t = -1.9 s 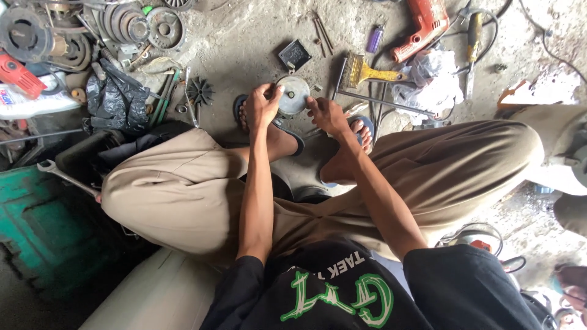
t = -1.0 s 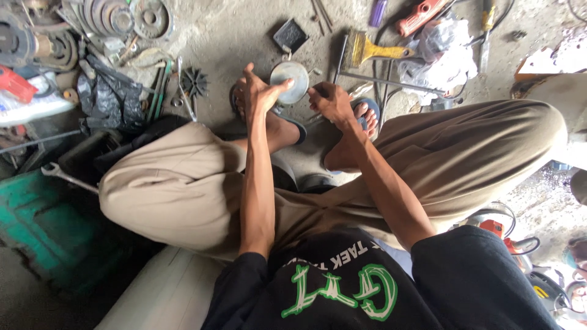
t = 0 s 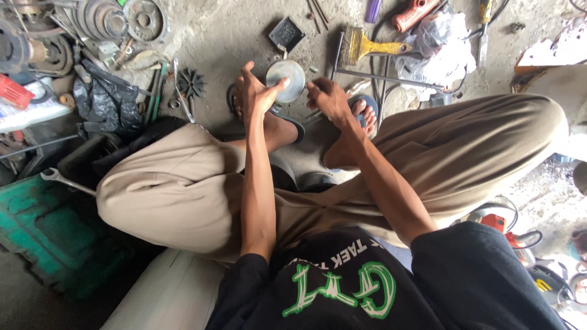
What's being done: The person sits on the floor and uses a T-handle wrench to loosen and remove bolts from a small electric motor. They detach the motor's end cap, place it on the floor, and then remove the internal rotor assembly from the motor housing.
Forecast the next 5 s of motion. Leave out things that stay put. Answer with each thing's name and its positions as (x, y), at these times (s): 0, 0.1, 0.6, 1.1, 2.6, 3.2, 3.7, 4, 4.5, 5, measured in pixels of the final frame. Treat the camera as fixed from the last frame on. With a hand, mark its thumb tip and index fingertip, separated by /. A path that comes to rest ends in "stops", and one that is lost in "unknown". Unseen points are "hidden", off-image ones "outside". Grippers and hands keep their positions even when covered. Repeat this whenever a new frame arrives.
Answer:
screwdriver with clear handle: (315, 116) (315, 116) (315, 116) (315, 116) (315, 116) (343, 101) (343, 98) (352, 83) stops
left hand: (287, 83)/(252, 66) (281, 80)/(256, 66) (283, 86)/(272, 82) (285, 86)/(268, 83) (281, 85)/(271, 89) (282, 82)/(262, 72) (279, 80)/(267, 60) (274, 84)/(281, 61) (272, 83)/(297, 72) (278, 84)/(300, 77)
right hand: (309, 86)/(308, 92) (309, 84)/(308, 92) (298, 87)/(308, 92) (300, 86)/(306, 92) (309, 80)/(307, 91) (356, 103)/(353, 97) (336, 103)/(331, 97) (335, 85)/(331, 82) (326, 74)/(337, 85) (325, 82)/(333, 90)

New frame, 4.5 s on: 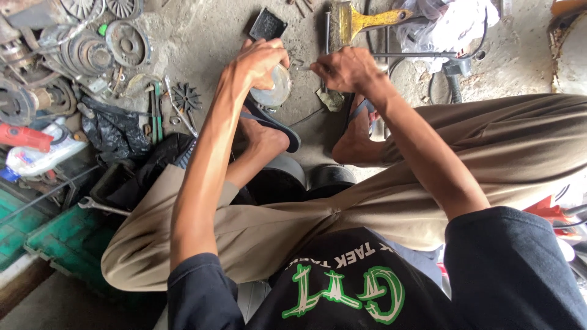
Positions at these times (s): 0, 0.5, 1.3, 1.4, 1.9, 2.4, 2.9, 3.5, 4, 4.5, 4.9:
screwdriver with clear handle: (338, 66) (340, 69) (332, 80) (336, 61) (328, 77) (342, 61) (336, 84) (335, 84) (349, 65) (326, 91) (345, 67)
left hand: (260, 84)/(284, 66) (266, 83)/(288, 70) (269, 90)/(284, 64) (268, 89)/(285, 63) (270, 86)/(283, 66) (272, 90)/(286, 63) (273, 80)/(264, 58) (274, 83)/(265, 59) (269, 80)/(263, 57) (265, 78)/(259, 60) (265, 79)/(256, 59)
right hand: (313, 64)/(328, 73) (314, 73)/(326, 79) (310, 76)/(315, 79) (313, 70)/(318, 71) (311, 78)/(316, 82) (319, 68)/(325, 73) (317, 86)/(319, 87) (316, 84)/(317, 87) (319, 76)/(321, 75) (313, 88)/(311, 88) (323, 79)/(321, 81)

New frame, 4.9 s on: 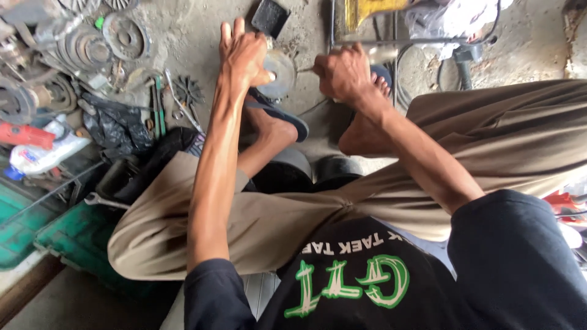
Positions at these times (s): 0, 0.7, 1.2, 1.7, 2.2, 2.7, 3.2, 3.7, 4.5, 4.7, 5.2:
screwdriver with clear handle: (347, 60) (336, 87) (329, 94) (332, 92) (333, 79) (355, 49) (368, 53) (362, 62) stops
left hand: (266, 75)/(257, 56) (274, 79)/(250, 80) (273, 81)/(262, 87) (273, 78)/(259, 74) (276, 78)/(262, 88) (276, 79)/(256, 65) (276, 77)/(256, 54) (278, 75)/(265, 64) (276, 80)/(266, 76) (274, 81)/(265, 82) (256, 78)/(254, 76)
right hand: (324, 74)/(323, 76) (312, 88)/(317, 91) (312, 90)/(313, 96) (315, 87)/(315, 93) (315, 76)/(316, 82) (315, 77)/(314, 73) (351, 40)/(355, 52) (323, 56)/(319, 52) (291, 61)/(286, 57) (296, 61)/(289, 55) (289, 76)/(284, 50)

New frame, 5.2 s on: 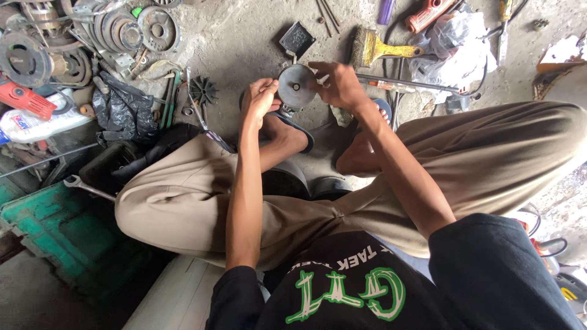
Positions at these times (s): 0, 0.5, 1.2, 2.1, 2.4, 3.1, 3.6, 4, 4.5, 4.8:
small electric motor with round metal end cap: (297, 87) (299, 85) (290, 86) (287, 82) (288, 77) (298, 77) (296, 82) (297, 85) (306, 79) (308, 77)
left hand: (276, 83)/(274, 82) (287, 87)/(277, 80) (295, 86)/(276, 84) (290, 82)/(271, 70) (286, 74)/(268, 64) (298, 73)/(275, 69) (295, 79)/(277, 85) (294, 80)/(275, 79) (317, 100)/(303, 53) (316, 95)/(299, 55)
right hand: (310, 87)/(310, 63) (303, 109)/(305, 50) (294, 115)/(293, 63) (302, 80)/(312, 78) (296, 80)/(311, 75) (314, 67)/(318, 72) (370, 99)/(370, 88) (363, 88)/(367, 76) (351, 79)/(354, 76) (334, 86)/(335, 85)

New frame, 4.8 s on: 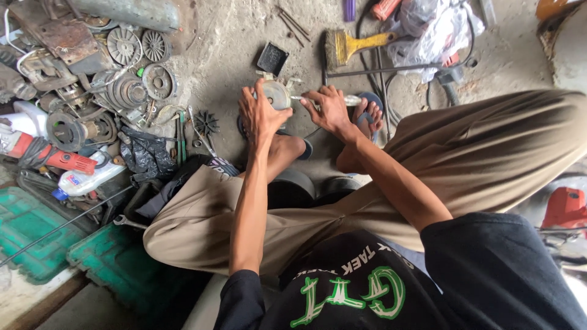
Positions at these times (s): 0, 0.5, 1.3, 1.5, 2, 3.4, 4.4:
small electric motor with round metal end cap: (276, 97) (276, 95) (275, 108) (279, 125) (266, 129) (264, 139) (266, 139)
screwdriver with clear handle: (328, 100) (311, 74) (293, 93) (295, 107) (297, 132) (298, 109) (259, 168)
black square plastic cover: (271, 59) (271, 59) (271, 59) (271, 59) (271, 59) (302, 77) (277, 112)
left hand: (288, 112)/(262, 80) (279, 113)/(258, 73) (272, 109)/(255, 117) (277, 119)/(261, 123) (281, 129)/(251, 134) (274, 126)/(249, 138) (254, 136)/(250, 135)
right hand: (301, 100)/(303, 99) (297, 83)/(307, 71) (295, 95)/(303, 95) (297, 105)/(306, 112) (290, 122)/(294, 117) (307, 97)/(302, 92) (280, 153)/(271, 140)

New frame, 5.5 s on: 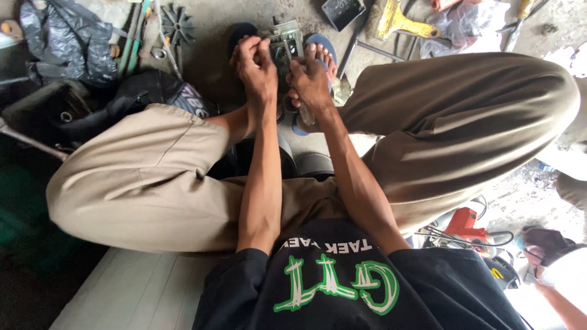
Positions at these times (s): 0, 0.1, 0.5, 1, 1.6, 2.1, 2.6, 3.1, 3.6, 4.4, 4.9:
small electric motor with round metal end cap: (285, 51) (287, 61) (286, 68) (288, 70) (289, 67) (286, 69) (287, 69) (280, 71) (276, 69) stops
screwdriver with clear handle: (298, 87) (302, 85) (304, 79) (312, 77) (323, 75) (319, 77) (321, 70) (305, 60) hidden hidden (307, 46)
left hand: (266, 48)/(263, 45) (273, 51)/(269, 46) (273, 50)/(268, 50) (274, 46)/(271, 46) (270, 46)/(257, 41) (261, 47)/(256, 44) (261, 47)/(257, 47) (253, 47)/(252, 55) (251, 49)/(251, 53) (247, 49)/(248, 50) (246, 41)/(245, 51)
right hand: (294, 68)/(293, 66) (296, 71)/(299, 68) (300, 70)/(298, 68) (295, 68)/(295, 65) (314, 65)/(314, 65) (314, 66)/(310, 63) (312, 62)/(307, 59) (302, 55)/(295, 51) (305, 39)/(298, 35) (291, 60)/(290, 62) (301, 49)/(303, 48)

